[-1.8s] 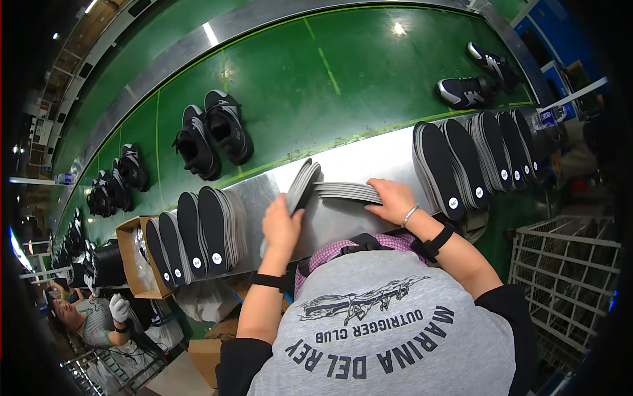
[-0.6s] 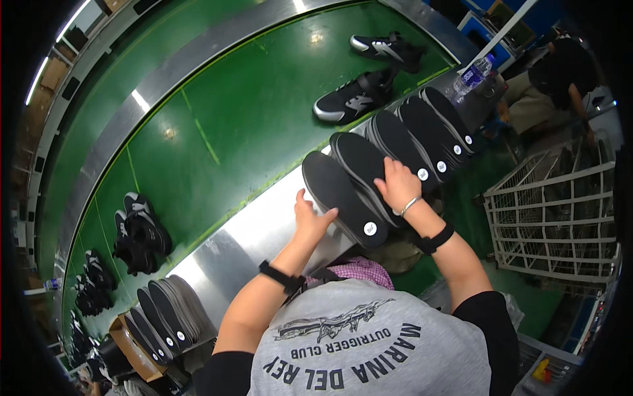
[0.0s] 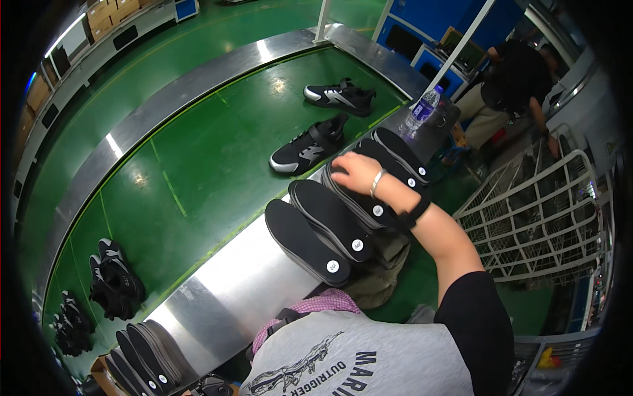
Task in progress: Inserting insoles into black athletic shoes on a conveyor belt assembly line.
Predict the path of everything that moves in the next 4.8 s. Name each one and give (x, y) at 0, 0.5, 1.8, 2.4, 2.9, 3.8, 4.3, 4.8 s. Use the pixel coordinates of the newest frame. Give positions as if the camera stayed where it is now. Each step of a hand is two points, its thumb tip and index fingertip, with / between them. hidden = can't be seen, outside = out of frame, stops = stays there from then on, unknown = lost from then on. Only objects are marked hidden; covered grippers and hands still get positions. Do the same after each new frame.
black athletic shoe: (309, 148) (309, 148) (258, 93) (178, 307) (179, 306) (167, 328) (174, 332) (140, 330)
black athletic shoe: (339, 97) (339, 97) hidden (185, 259) (186, 259) (173, 309) (209, 305) (181, 320)
blue stool with cardboard seat: hidden hidden outside (227, 390) (243, 383) (283, 367) (310, 353) (309, 352)
right hand: (334, 176)/(335, 166) (346, 135)/(338, 127) (272, 80)/(288, 85) (226, 298)/(222, 285) (224, 300)/(220, 288) (218, 357)/(220, 341) (322, 362)/(325, 358) (304, 373)/(305, 373)

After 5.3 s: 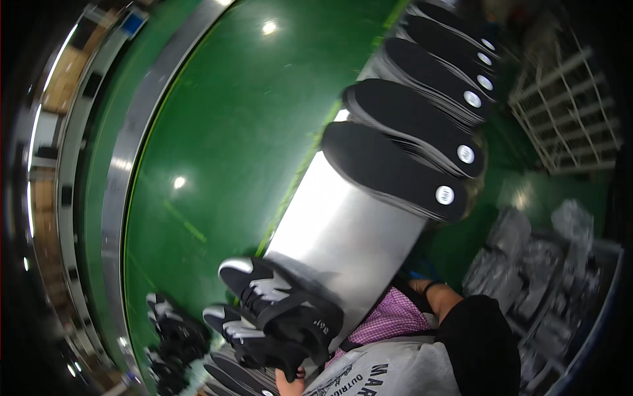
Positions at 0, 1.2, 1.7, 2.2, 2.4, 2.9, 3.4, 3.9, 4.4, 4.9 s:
black athletic shoe: (252, 339) (246, 326) (251, 317) (244, 350) (238, 339) (234, 327) stops
black athletic shoe: (282, 300) (273, 298) (271, 303) (282, 307) (285, 304) (289, 306) (297, 313) (308, 323) (307, 321) (302, 325)
black insole with gray underside: hidden hidden hidden hidden hidden hidden hidden (394, 134) (424, 111) (384, 305)
left hand: (294, 364)/(282, 352) (263, 351)/(255, 337) (285, 344)/(266, 330) (271, 359)/(244, 354) (262, 352)/(253, 357) (287, 311)/(257, 304) (265, 317)/(266, 312) (285, 329)/(280, 324) (286, 320)/(281, 317) (289, 320)/(282, 317)
right hand: (404, 288)/(406, 288) (317, 307)/(304, 276) (319, 320)/(283, 282) (290, 299)/(270, 295) (300, 296)/(268, 289) (300, 291)/(267, 282) (279, 302)/(271, 298) (375, 154)/(375, 129) (419, 130)/(427, 119) (344, 311)/(350, 297)

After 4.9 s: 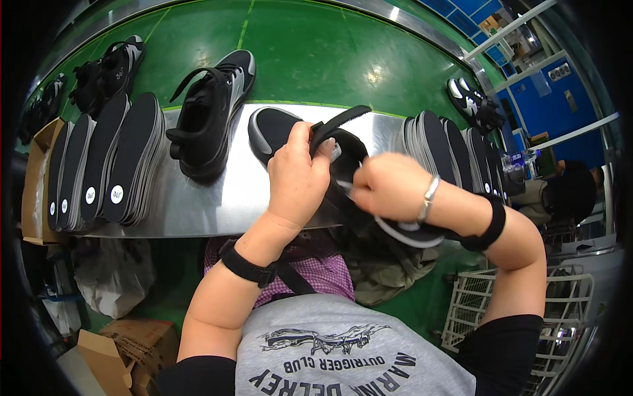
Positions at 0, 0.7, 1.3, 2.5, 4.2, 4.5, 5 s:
black athletic shoe: (211, 116) (211, 116) (211, 116) (244, 156) (269, 166) (270, 167) (274, 172)
black athletic shoe: (318, 163) (309, 158) (314, 160) (361, 131) stops
black insole with gray underside: (396, 220) (377, 197) (363, 181) hidden hidden hidden hidden
black insole with gray underside: hidden hidden hidden (436, 163) hidden hidden (306, 193)
left hand: (330, 141)/(318, 136) (329, 141)/(318, 134) (334, 143)/(322, 137) (257, 171)/(241, 132) (272, 131)/(270, 141) stops
right hand: (359, 195)/(368, 193) (355, 189)/(355, 187) (385, 206)/(380, 195) (424, 165)/(442, 158) (313, 202)/(315, 199) (320, 204)/(314, 192) (339, 229)/(331, 209)

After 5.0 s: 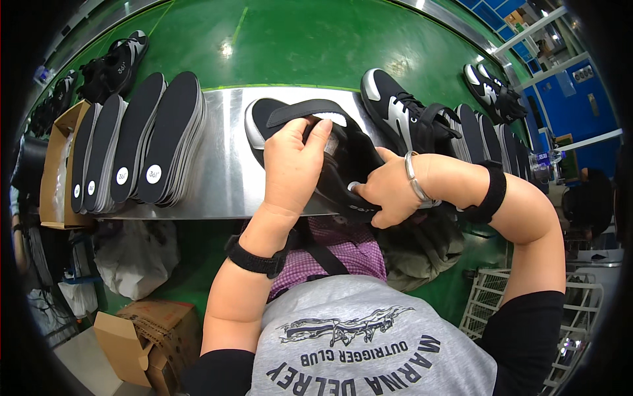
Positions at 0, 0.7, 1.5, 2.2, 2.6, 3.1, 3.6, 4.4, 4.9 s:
black athletic shoe: (321, 156) (321, 150) (297, 155) (297, 155) (298, 147) (282, 153) (310, 154) (269, 31) (269, 31)
black athletic shoe: (405, 117) (405, 117) (405, 117) (405, 117) (411, 133) (355, 146) (354, 128) (314, 23) (314, 23)
left hand: (327, 121)/(323, 124) (322, 126)/(324, 124) (169, 153)/(180, 145) (263, 203)/(247, 169) (350, 232)/(332, 198) (323, 231)/(296, 216) (337, 210)/(345, 182) (268, 180)/(257, 158) (275, 175)/(266, 161)
right hand: (382, 215)/(374, 196) (342, 144)/(343, 158) (410, 285)/(348, 283) unknown

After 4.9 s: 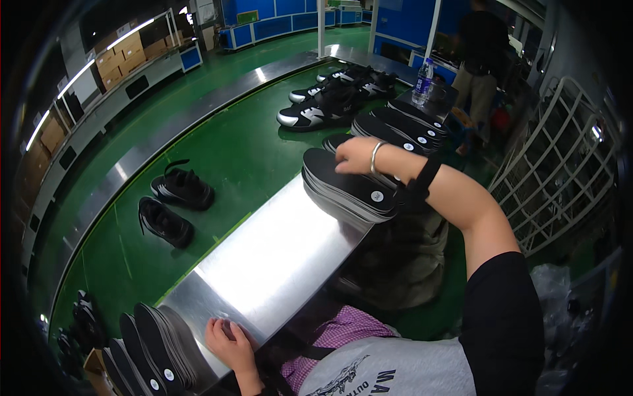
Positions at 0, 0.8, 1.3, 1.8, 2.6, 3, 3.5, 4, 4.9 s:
black athletic shoe: (316, 115) (316, 115) (301, 108) (200, 152) (221, 318) (214, 321) (223, 313) (214, 311) (208, 316)
black athletic shoe: (322, 94) (322, 94) (324, 97) (233, 119) (247, 251) stops
left hand: (233, 328)/(222, 323) (253, 331)/(227, 322) (253, 323)/(228, 316) (247, 330)/(223, 320) (208, 323)/(221, 333) (238, 331)/(216, 316) (186, 292)/(195, 294) (194, 283)/(202, 281) outside
right hand: (342, 168)/(345, 163) (364, 112)/(354, 107) (324, 120)/(326, 115) (242, 163)/(259, 147) (277, 339)/(270, 325) (266, 338)/(271, 324) (267, 334)/(274, 320) (264, 326)/(272, 312) (224, 319)/(228, 319)

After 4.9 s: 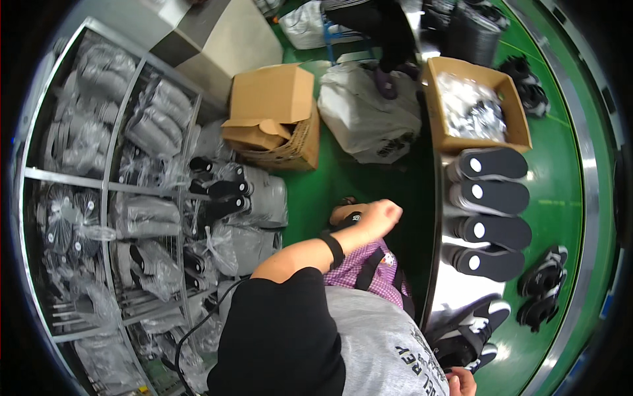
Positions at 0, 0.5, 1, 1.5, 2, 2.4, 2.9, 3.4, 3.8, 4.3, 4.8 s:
black athletic shoe: (481, 358) (481, 358) (481, 358) (481, 358) (481, 358) (481, 358) (481, 358) (481, 358) (481, 358) (450, 360) (452, 366)
black insole with gray underside: (226, 188) (226, 188) (226, 188) (227, 192) (225, 136) (453, 191) (492, 284) (488, 281) (508, 311) stops
black insole with gray underside: (226, 208) (226, 208) (227, 212) (222, 209) (230, 142) (461, 218) (482, 384) (465, 371) outside (447, 394) outside
left hand: (397, 209)/(396, 213) (245, 202)/(245, 210) (237, 209)/(233, 229) (242, 193)/(236, 212) (246, 163)/(229, 168) (382, 237)/(410, 166) (447, 296)/(476, 258) (444, 289)/(473, 268) (460, 319)/(475, 316) (451, 338)/(462, 341) (446, 359)/(468, 373)
right hand: (453, 378)/(452, 369) (454, 300)/(451, 304) (422, 244)/(419, 241) (418, 231)/(420, 237) (371, 212)/(373, 218) (392, 220)/(401, 203) (454, 391)/(461, 381) (432, 376)/(448, 384) outside (444, 382)/(450, 375) (453, 392)/(453, 388)

